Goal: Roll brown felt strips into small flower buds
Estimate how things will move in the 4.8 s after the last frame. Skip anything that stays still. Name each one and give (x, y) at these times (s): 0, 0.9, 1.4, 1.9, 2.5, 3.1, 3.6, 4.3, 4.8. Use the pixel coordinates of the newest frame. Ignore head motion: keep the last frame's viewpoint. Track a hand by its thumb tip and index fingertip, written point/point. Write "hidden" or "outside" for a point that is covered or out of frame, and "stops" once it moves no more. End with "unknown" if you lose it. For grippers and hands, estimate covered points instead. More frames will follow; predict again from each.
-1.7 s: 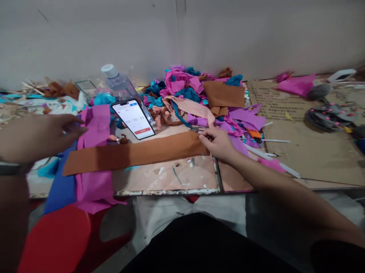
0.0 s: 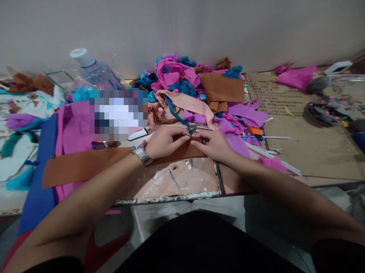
left hand: (189, 138)/(190, 140) (189, 134)/(188, 138) (192, 135)/(185, 142) (191, 133)/(183, 141) (188, 135)/(188, 139) (192, 138)/(190, 140) (192, 138)/(189, 140) (191, 141)/(187, 143) (188, 142)/(181, 145)

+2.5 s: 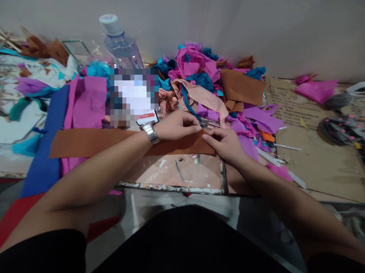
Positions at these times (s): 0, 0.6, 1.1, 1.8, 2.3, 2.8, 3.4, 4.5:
left hand: (202, 129)/(199, 133) (205, 133)/(201, 135) (205, 133)/(201, 135) (204, 135)/(197, 137) (201, 136)/(192, 138) (198, 133)/(200, 136) (201, 132)/(194, 137) (200, 133)/(195, 135)
right hand: (203, 136)/(205, 141) (206, 133)/(206, 141) (206, 134)/(205, 140) (205, 134)/(206, 140) (206, 136)/(204, 133) (206, 137)/(201, 134) (208, 136)/(202, 133) (204, 136)/(203, 140)

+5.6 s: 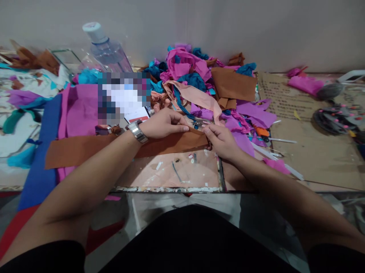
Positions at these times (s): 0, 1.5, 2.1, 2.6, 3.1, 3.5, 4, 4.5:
left hand: (189, 129)/(186, 131) (192, 129)/(187, 132) (195, 138)/(191, 139) (194, 136)/(190, 140) (196, 138)/(192, 141) (193, 132)/(187, 136) (195, 136)/(190, 139) (194, 135)/(191, 137)
right hand: (204, 129)/(204, 138) (198, 136)/(197, 140) (196, 140)/(196, 143) stops

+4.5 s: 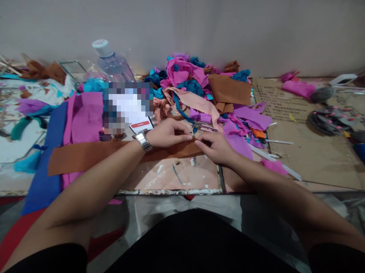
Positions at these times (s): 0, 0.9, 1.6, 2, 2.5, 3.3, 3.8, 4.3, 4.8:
right hand: (196, 142)/(197, 146) (194, 147)/(195, 147) (197, 145)/(194, 141) (198, 142)/(195, 139) (198, 140)/(196, 139) (198, 138)/(197, 137) (199, 136)/(198, 136) (199, 136)/(198, 137) (199, 137)/(199, 140)

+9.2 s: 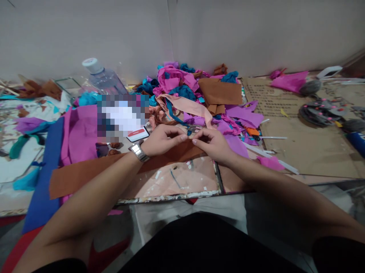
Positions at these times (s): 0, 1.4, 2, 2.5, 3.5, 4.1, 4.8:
left hand: (187, 137)/(186, 140) (191, 144)/(186, 147) (188, 143)/(189, 145) (186, 143)/(187, 146) (188, 139)/(183, 145) stops

